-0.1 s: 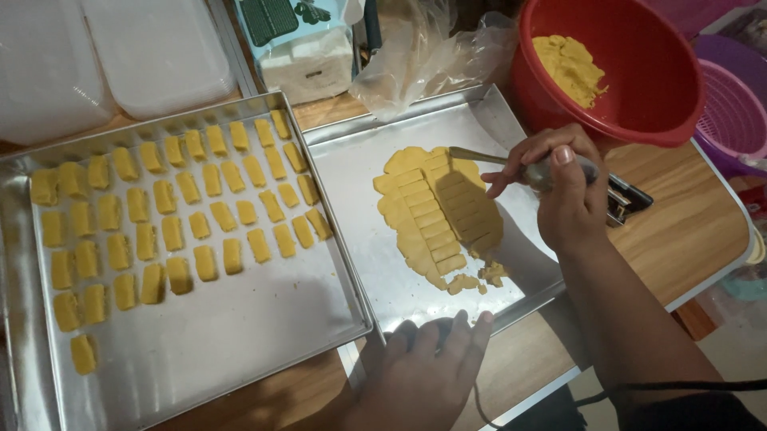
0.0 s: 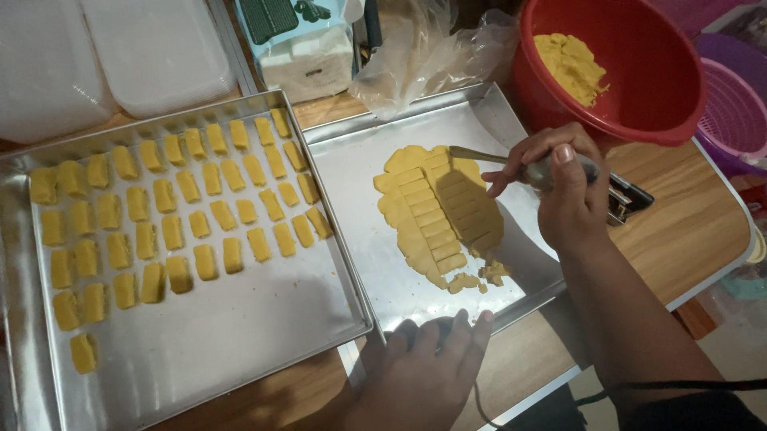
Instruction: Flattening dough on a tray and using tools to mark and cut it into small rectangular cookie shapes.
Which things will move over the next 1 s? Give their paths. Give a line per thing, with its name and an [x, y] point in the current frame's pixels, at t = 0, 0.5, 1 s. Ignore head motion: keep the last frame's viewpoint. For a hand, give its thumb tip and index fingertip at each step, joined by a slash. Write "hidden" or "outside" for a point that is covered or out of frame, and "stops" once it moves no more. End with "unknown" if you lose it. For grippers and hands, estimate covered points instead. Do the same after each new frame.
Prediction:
right hand: [558, 146]/[526, 161] [555, 145]/[523, 171] [561, 154]/[529, 180]

